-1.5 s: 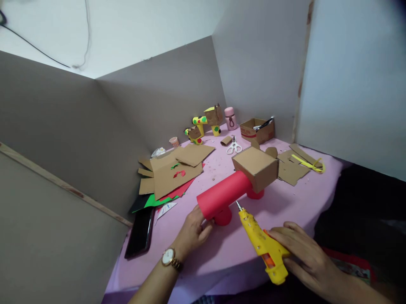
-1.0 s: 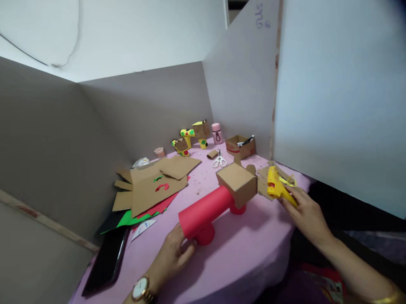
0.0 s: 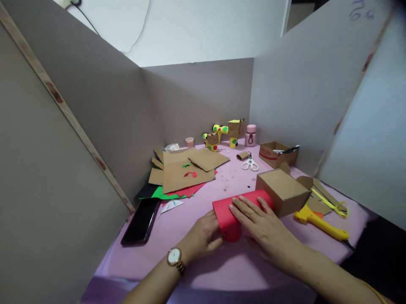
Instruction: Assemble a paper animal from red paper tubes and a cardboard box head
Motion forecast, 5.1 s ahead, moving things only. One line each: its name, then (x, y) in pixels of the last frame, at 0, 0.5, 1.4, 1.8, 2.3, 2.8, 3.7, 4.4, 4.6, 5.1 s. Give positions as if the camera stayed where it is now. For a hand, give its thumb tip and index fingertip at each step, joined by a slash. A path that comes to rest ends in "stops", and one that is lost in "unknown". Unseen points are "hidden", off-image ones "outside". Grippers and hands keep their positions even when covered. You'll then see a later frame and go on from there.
white paper triangle: (171, 205) (171, 205) (179, 205) (187, 204) (216, 222) hidden hidden hidden hidden hidden
left hand: (221, 237)/(237, 223) (220, 238)/(237, 222) (181, 211)/(180, 205) (179, 216)/(184, 209) (208, 233)/(218, 224) (213, 238)/(227, 240) (214, 230)/(225, 234) (215, 230)/(228, 231) (215, 230)/(228, 232) (216, 230)/(224, 237)
right hand: (255, 230)/(230, 208) (256, 228)/(231, 210) (254, 229)/(232, 211) (253, 229)/(231, 212) (251, 230)/(231, 212) (253, 230)/(230, 211) (267, 259)/(255, 243) (265, 257)/(254, 248) stops

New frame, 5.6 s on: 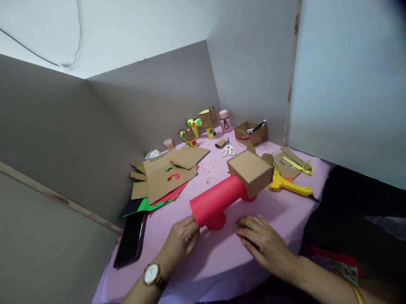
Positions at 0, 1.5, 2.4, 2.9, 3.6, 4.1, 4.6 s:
red paper tube animal with cardboard box head: (232, 189) (231, 185) (231, 196) (237, 197) (233, 202) (234, 200) (235, 199)
left hand: (196, 228)/(207, 232) (181, 239)/(164, 217) (211, 236)/(209, 222) unknown
right hand: (245, 238)/(235, 234) (271, 201)/(288, 173) (256, 195)/(247, 174) (259, 198)/(256, 165) (259, 200)/(252, 179) (259, 200)/(255, 171) (259, 202)/(253, 184)

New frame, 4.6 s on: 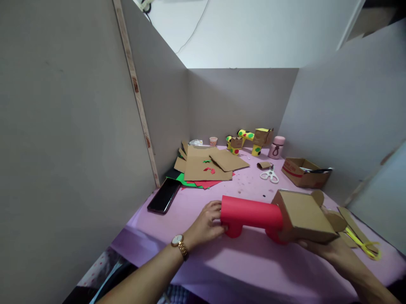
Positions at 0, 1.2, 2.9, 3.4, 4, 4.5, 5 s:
red paper tube animal with cardboard box head: (275, 217) (274, 206) (318, 201) (305, 201) (286, 192) (271, 201) (277, 206)
white paper triangle: (200, 216) (200, 216) hidden hidden (209, 214) (204, 216) (204, 216)
left hand: (225, 228)/(238, 221) (234, 217)/(224, 197) unknown
right hand: (298, 236)/(294, 217) (298, 226)/(302, 201) (348, 224)/(298, 217) (335, 234)/(336, 217) (306, 211)/(336, 194) (286, 225)/(328, 205) (293, 231)/(336, 214)

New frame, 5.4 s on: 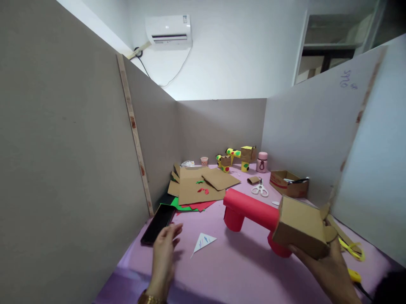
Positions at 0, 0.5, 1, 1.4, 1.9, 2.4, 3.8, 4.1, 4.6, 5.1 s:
red paper tube animal with cardboard box head: (274, 220) (284, 227) (295, 234) (283, 223) (256, 210) (257, 212) (252, 168) (248, 168) (241, 168) (237, 172)
white paper triangle: (203, 242) (206, 243) (205, 240) (210, 238) (212, 235) (211, 236) hidden hidden hidden hidden
small flat cardboard sheet: (220, 178) (220, 178) (220, 178) (220, 178) (220, 178) (220, 178) (218, 166) (210, 166) (207, 158) (207, 158)
left hand: (174, 224)/(175, 227) (202, 228)/(211, 235) (206, 237)/(218, 250) (200, 235)/(204, 232) (205, 240)/(210, 243) (205, 240)/(210, 243) (218, 193)/(216, 189) (208, 194)/(206, 190) (217, 202)/(222, 200) (216, 201)/(221, 198)

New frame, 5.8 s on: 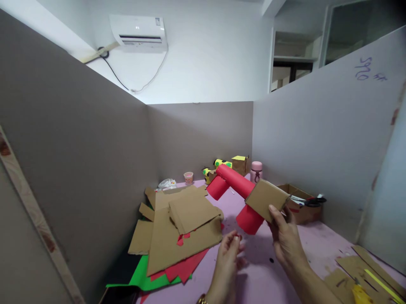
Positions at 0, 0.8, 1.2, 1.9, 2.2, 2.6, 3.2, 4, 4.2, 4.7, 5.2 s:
red paper tube animal with cardboard box head: (249, 193) (237, 202) (235, 205) (250, 207) (248, 206) (248, 203) (245, 205) (244, 207) (244, 208) (243, 207) (240, 206)
left hand: (236, 233)/(235, 231) (199, 219)/(197, 217) (201, 223)/(200, 225) (237, 243)/(229, 231) (250, 242)/(230, 221) (255, 217)/(233, 194) (247, 223)/(224, 200) unknown
right hand: (272, 205)/(277, 197) (262, 209)/(261, 198) (259, 213)/(258, 200) (250, 220)/(278, 209) (262, 218)/(272, 209) (273, 216)/(264, 212) (262, 232)/(263, 213) (257, 238)/(255, 214) (256, 242)/(253, 216) (255, 243)/(249, 219) (256, 246)/(250, 221)

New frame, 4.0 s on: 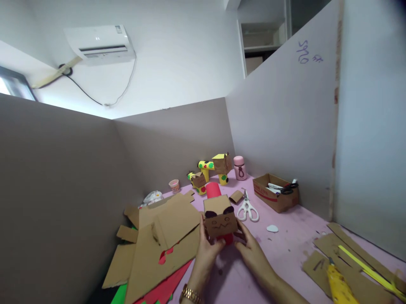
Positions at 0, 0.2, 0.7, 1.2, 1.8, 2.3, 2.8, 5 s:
right hand: (237, 243)/(234, 217) (237, 247)/(233, 219) (236, 248)/(230, 222) (238, 250)/(232, 224) (242, 243)/(239, 223) (234, 285)/(226, 271) (231, 295)/outside (246, 275)/(247, 265)

